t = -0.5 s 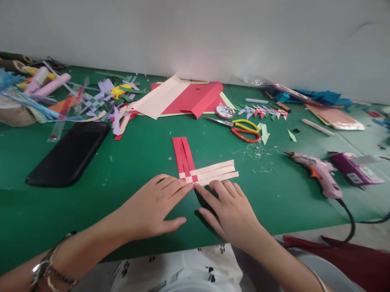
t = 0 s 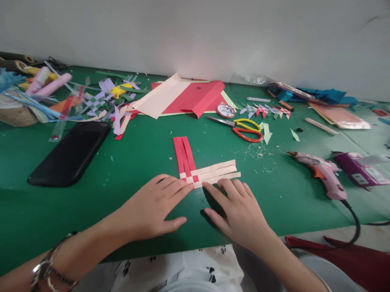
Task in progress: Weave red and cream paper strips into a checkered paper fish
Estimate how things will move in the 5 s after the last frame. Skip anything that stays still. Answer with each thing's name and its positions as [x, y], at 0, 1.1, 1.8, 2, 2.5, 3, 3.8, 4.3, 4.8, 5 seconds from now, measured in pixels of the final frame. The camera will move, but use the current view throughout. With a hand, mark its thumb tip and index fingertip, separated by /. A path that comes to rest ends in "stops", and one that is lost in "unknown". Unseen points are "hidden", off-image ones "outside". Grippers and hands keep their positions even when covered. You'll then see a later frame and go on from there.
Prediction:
scissors with yellow and orange handles: [238, 126] [238, 126] [238, 126] [238, 126] [238, 126] [238, 126] [244, 120] [249, 147] [263, 169] [261, 184]
left hand: [184, 216]/[194, 189] [188, 211]/[197, 188] [190, 202]/[199, 187] [191, 204]/[200, 188] [191, 204]/[200, 186] [192, 205]/[198, 187] [188, 206]/[193, 188] [190, 204]/[192, 189] [185, 201]/[194, 189] [182, 199]/[193, 191]
right hand: [204, 208]/[204, 185] [214, 203]/[209, 208] [211, 207]/[208, 207] [212, 205]/[209, 204] [213, 201]/[212, 200] [253, 167]/[249, 166] [255, 130]/[254, 129] [226, 157]/[228, 157] [263, 177]/[267, 175] [267, 187]/[264, 184]

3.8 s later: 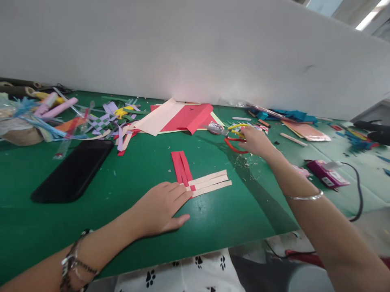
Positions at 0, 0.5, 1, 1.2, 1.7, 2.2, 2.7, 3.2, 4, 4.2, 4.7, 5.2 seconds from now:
scissors with yellow and orange handles: [230, 135] [234, 157] [247, 176] [249, 190] [241, 193] [241, 196] [250, 196] [258, 195] [258, 201] [261, 201] [267, 200] [276, 200]
left hand: [187, 214]/[191, 197] [189, 213]/[190, 199] [184, 209]/[192, 199] [181, 208]/[191, 200] stops
right hand: [240, 144]/[239, 143] [217, 166]/[219, 166] [249, 183]/[252, 181] [255, 192]/[252, 190] [252, 195]/[248, 194] [253, 199]/[247, 197] [263, 198]/[256, 196] [268, 200]/[260, 195] [271, 207]/[262, 201] [275, 207]/[264, 201] [280, 207]/[272, 203] [284, 205]/[280, 206]

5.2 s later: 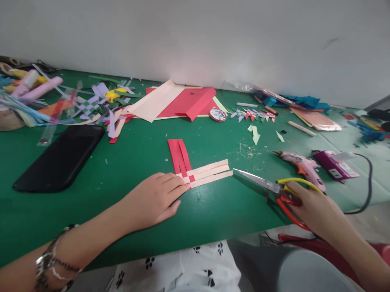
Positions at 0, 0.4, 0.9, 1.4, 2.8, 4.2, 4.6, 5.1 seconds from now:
scissors with yellow and orange handles: [280, 191] [246, 201] [257, 196] [263, 167] [220, 133] stops
left hand: [180, 197]/[190, 189] [179, 197]/[191, 188] [178, 198]/[189, 190] [183, 195]/[184, 168] [168, 238]/[188, 190] [184, 189]/[184, 179] [180, 199]/[187, 180] [179, 225]/[191, 189]
right hand: [287, 197]/[283, 198] [259, 205]/[251, 202] [270, 203]/[262, 199] [266, 176]/[261, 168] [207, 204]/[198, 182] [194, 186]/[190, 177] [213, 161]/[208, 161] [217, 175]/[214, 169]

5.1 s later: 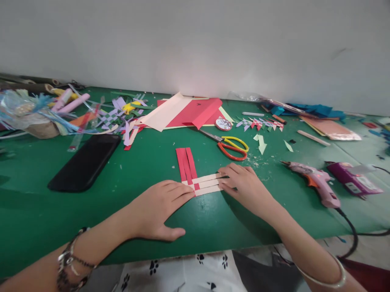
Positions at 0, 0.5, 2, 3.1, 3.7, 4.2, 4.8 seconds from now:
left hand: [183, 231]/[196, 196] [187, 219]/[195, 196] [186, 223]/[195, 191] [174, 223]/[189, 196] [171, 227]/[184, 195] [175, 220]/[180, 191] [181, 213]/[189, 197]
right hand: [222, 184]/[218, 178] [222, 176]/[216, 172] [208, 202]/[202, 177] [204, 186]/[193, 168] [202, 190]/[192, 182] [192, 198]/[185, 180] [219, 174]/[213, 178]

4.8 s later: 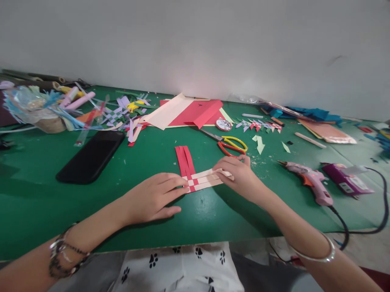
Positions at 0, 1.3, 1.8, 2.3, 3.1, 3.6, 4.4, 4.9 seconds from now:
pink hot glue gun: [311, 175] [311, 175] [311, 175] [299, 165] [232, 171] [234, 171] [237, 169] [252, 168]
left hand: [182, 205]/[189, 192] [199, 179]/[188, 184] [197, 180]/[189, 189] [191, 179]/[188, 191] [182, 176]/[179, 191] [182, 176]/[180, 189] stops
right hand: [219, 171]/[213, 175] [206, 177]/[209, 180] [301, 183]/[309, 188] [296, 180]/[298, 181] [233, 184]/[238, 175] [239, 183]/[241, 175] [244, 182]/[245, 174] [258, 181]/[259, 174]

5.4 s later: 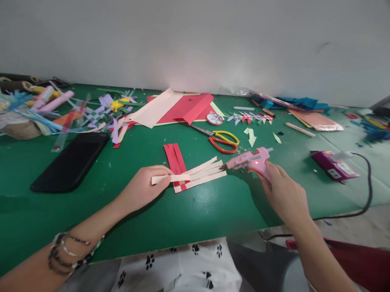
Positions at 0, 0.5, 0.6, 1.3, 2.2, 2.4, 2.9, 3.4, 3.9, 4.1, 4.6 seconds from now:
pink hot glue gun: [253, 159] [260, 157] [264, 156] [282, 161] stops
left hand: [170, 175]/[171, 188] [170, 175]/[171, 188] [170, 175]/[172, 188] [172, 174]/[164, 189] [173, 174]/[166, 190] [173, 174]/[167, 190] [173, 173]/[168, 189] [175, 179]/[173, 190] [184, 192]/[188, 183] stops
right hand: [258, 173]/[260, 167] [255, 172]/[266, 165] [258, 170]/[269, 165] [231, 161]/[224, 158] [215, 158]/[210, 157] [213, 158]/[209, 154] [200, 160]/[195, 160] [192, 169]/[186, 171] [217, 162]/[214, 161] [216, 164]/[214, 164] [221, 164]/[215, 167]

